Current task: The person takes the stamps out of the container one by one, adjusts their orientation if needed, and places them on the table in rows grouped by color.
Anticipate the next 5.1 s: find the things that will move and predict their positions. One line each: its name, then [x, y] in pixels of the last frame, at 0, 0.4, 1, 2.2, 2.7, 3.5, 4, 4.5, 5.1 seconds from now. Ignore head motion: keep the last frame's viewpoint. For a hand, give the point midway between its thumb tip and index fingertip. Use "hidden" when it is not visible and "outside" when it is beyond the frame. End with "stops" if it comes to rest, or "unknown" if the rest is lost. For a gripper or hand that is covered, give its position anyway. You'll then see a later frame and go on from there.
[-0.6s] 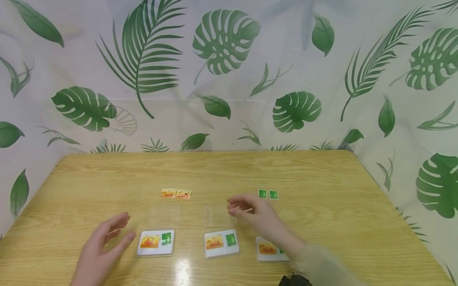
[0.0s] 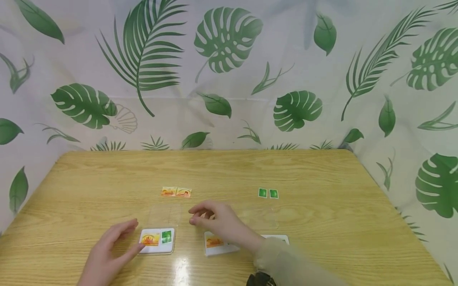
orange-yellow stamp: [150, 240] [150, 240] [148, 239] [148, 239] [146, 239] [153, 232] [171, 216] [187, 199] [199, 192]
right hand: [200, 210] [177, 219] [164, 226] [165, 230] [163, 230] [166, 222] [182, 208] [197, 191] [208, 184]

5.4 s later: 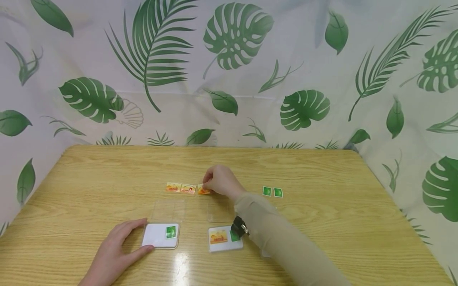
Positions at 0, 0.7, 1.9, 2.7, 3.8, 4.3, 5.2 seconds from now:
right hand: [214, 182] [214, 182] [203, 186] [185, 216] [184, 223] stops

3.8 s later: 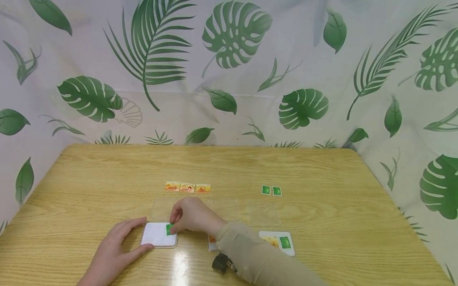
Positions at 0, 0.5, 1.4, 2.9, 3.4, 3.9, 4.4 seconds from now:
green stamp: [170, 230] [171, 228] [172, 227] [185, 222] [208, 212] [234, 198] [250, 189]
right hand: [183, 222] [184, 220] [185, 219] [196, 212] [218, 202] [241, 189] [256, 182]

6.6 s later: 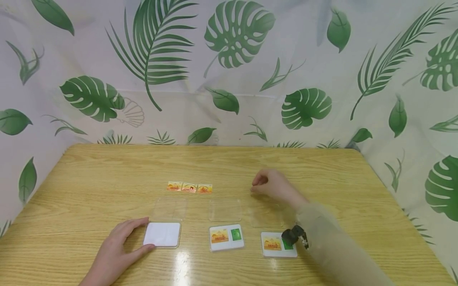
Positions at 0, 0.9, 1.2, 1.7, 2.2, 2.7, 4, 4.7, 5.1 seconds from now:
orange-yellow stamp: [220, 236] [220, 236] [220, 236] [220, 236] [220, 236] [219, 233] [219, 231] [218, 229] [218, 224]
right hand: [258, 183] [233, 213] [229, 221] [226, 224] [226, 227] [224, 224] [223, 221] [224, 217] [223, 212]

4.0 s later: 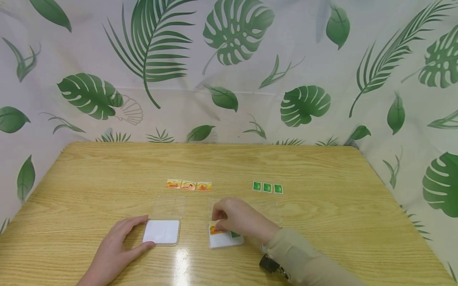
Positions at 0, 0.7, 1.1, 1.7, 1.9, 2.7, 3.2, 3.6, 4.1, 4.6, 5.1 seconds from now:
orange-yellow stamp: [218, 229] [218, 226] [217, 222] [220, 193] [219, 188] stops
right hand: [222, 218] [223, 215] [223, 209] [226, 184] [226, 180] [227, 180] [227, 180] [227, 180] [225, 180] [223, 188] [233, 204]

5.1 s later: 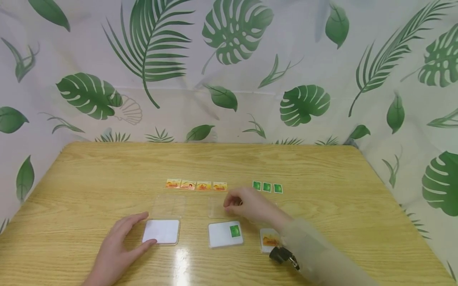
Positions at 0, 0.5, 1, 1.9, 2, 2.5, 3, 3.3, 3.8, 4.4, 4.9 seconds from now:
green stamp: [235, 231] [235, 231] [235, 231] [236, 228] [237, 228] [237, 227] [238, 227] [237, 222] [253, 210] [287, 190] [288, 189]
left hand: [167, 221] [205, 230] [224, 228] stops
right hand: [233, 204] [240, 216] [241, 220] [240, 219] [241, 219] [241, 219] [241, 219] [242, 215] [255, 201] [285, 183] [287, 183]

